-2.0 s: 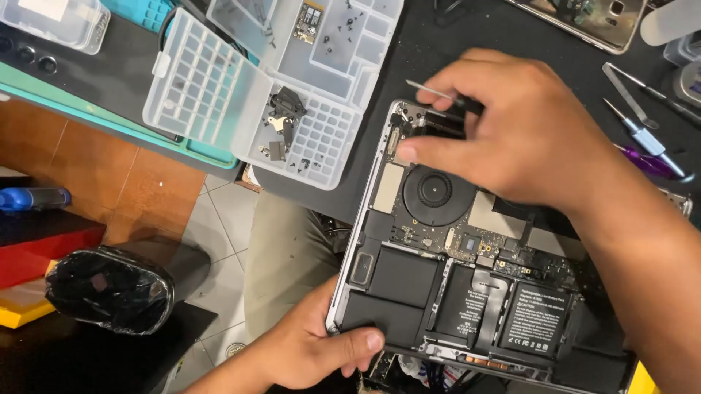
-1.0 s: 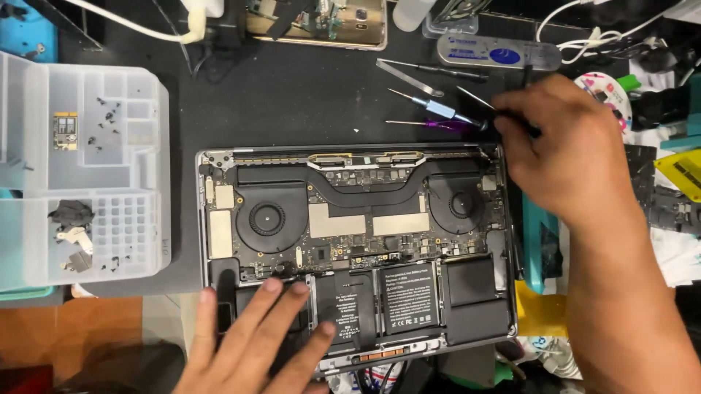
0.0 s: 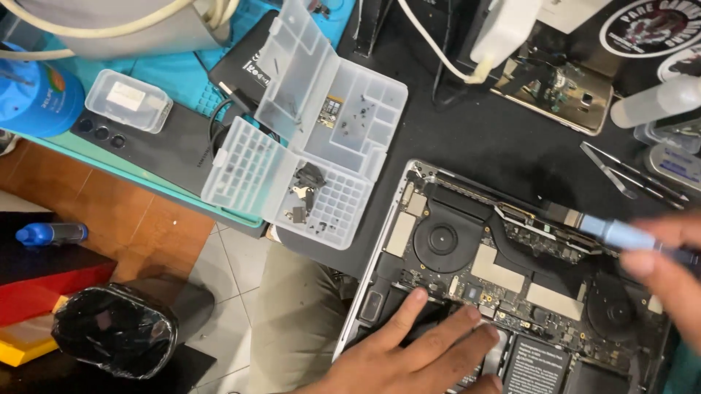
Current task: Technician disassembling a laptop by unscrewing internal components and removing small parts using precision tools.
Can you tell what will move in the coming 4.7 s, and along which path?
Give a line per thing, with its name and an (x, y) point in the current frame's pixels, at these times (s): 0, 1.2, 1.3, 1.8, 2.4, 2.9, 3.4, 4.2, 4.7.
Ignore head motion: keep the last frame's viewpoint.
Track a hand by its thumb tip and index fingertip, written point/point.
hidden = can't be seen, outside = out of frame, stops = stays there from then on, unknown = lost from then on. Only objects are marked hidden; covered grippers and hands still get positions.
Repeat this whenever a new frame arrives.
light blue precision screwdriver: (624, 234) (448, 313) (463, 288) (483, 91) (471, 118) (465, 124) (466, 128) (464, 190) (462, 211)
clear plastic parts organizer: (323, 153) (323, 153) (323, 153) (323, 153) (323, 153) (323, 153) (327, 148) (322, 191) (323, 194)
left hand: (481, 393)/(486, 370) (351, 315)/(343, 338) (350, 309)/(354, 313) (369, 325)/(367, 312) (364, 308)/(369, 309) (266, 244)/(233, 231) (268, 218)/(266, 233) (258, 257)/(253, 277) (272, 266)/(261, 267)
right hand: (638, 259)/(637, 236) (450, 323)/(444, 289) (471, 294)/(477, 261) (479, 104)/(526, 68) (465, 134)/(509, 98) (464, 137)/(497, 105) (466, 138)/(495, 108) (469, 200)/(491, 173) (472, 234)/(485, 196)

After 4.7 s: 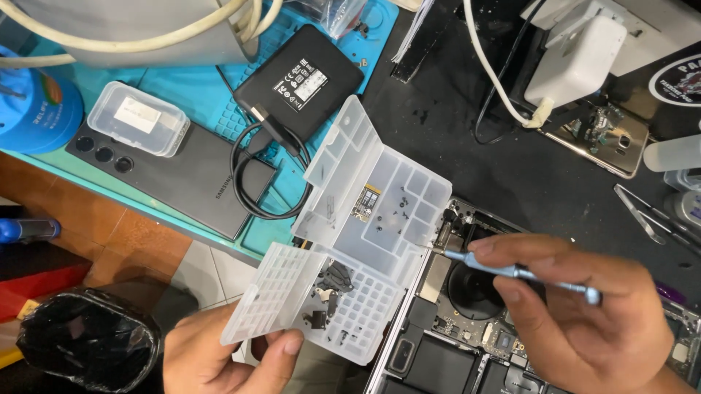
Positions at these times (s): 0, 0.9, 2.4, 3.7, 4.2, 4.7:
left hand: (296, 324)/(282, 323) (290, 338)/(291, 321) (328, 359)/(294, 292) (327, 355)/(316, 350) (324, 340)/(318, 342) (323, 343)/(319, 324)
right hand: (519, 295)/(543, 260) (511, 275)/(550, 259) (507, 274)/(503, 262) (514, 302)/(551, 262) (513, 301)/(545, 268) (516, 301)/(549, 265)

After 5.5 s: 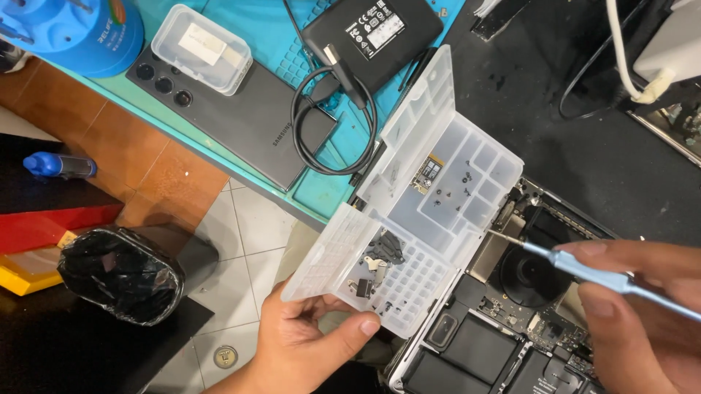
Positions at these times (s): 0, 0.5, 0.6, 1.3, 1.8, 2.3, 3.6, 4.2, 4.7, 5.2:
light blue precision screwdriver: (597, 275) (512, 289) (505, 288) (503, 304) (500, 301) (546, 247) (614, 388) outside outside (646, 260)
clear plastic parts organizer: (407, 213) (412, 211) (410, 211) (406, 210) (410, 209) (409, 198) stops
left hand: (372, 320)/(363, 299) (379, 323)/(359, 235) (376, 322)/(358, 233) (378, 322)/(354, 230) (380, 320)/(350, 228) (362, 325)/(311, 306) (450, 338)/(443, 317) (480, 359)/(470, 336) (502, 364)/(491, 325) outside/(524, 340)
right hand: (589, 287)/(590, 256) (516, 314)/(533, 284) (505, 312)/(524, 288) (505, 332)/(525, 295) (503, 320)/(530, 282) (570, 246)/(586, 203) (688, 391)/(567, 334) outside/(559, 348) outside (626, 283)/(682, 252)

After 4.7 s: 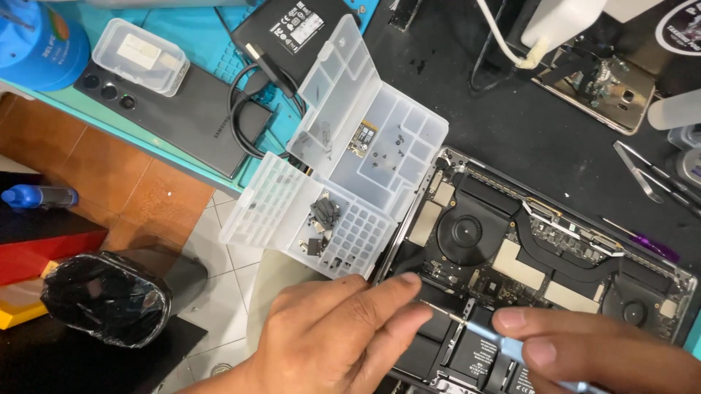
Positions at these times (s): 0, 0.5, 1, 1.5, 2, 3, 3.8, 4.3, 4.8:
light blue precision screwdriver: (515, 348) (550, 210) (507, 192) (472, 188) (469, 186) (461, 195) (433, 232) (491, 302) (499, 310)
left hand: (426, 312)/(410, 277) (473, 357)/(462, 299) (489, 364)/(476, 294) (487, 361)/(474, 290) (488, 359)/(472, 288) (466, 366)/(473, 314) (370, 317)/(364, 302) (372, 286)/(362, 265) (374, 291)/(367, 271)
right hand: outside/(533, 340) (539, 234)/(572, 197) (492, 207)/(504, 184) (478, 226)/(476, 158) (488, 203)/(505, 186) (472, 221)/(470, 189) (449, 248)/(443, 230) (509, 341)/(521, 306) (523, 359)/(525, 315)

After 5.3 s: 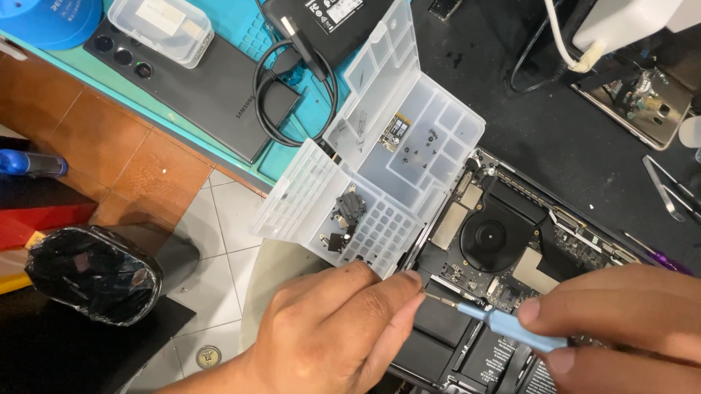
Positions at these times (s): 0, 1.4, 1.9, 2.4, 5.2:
light blue precision screwdriver: (524, 332) (532, 172) (521, 166) (512, 161) hidden
left hand: (416, 300)/(410, 275) (449, 375)/(449, 328) (449, 369)/(446, 327) (434, 360)/(428, 329) (478, 230)/(500, 181)
right hand: outside/(542, 357) (528, 176)/(529, 164) unknown

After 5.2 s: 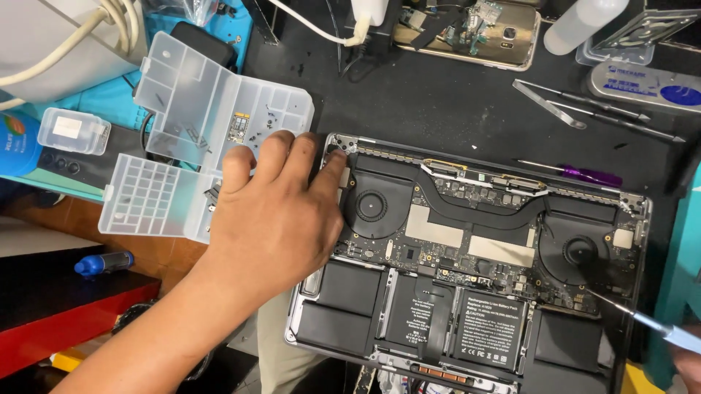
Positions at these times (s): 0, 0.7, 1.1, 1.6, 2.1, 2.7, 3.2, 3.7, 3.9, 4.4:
light blue precision screwdriver: hidden (690, 329) (695, 333) outside outside outside (592, 377) outside (428, 374) (340, 222)
left hand: (334, 199)/(337, 152) (365, 225)/(356, 172) (436, 239)/(420, 188) (456, 248)/(444, 197) (500, 266)/(483, 211) (476, 242)/(506, 230) outside/(460, 349) outside/(360, 391) (329, 387)/(336, 374) (270, 316)/(277, 318)

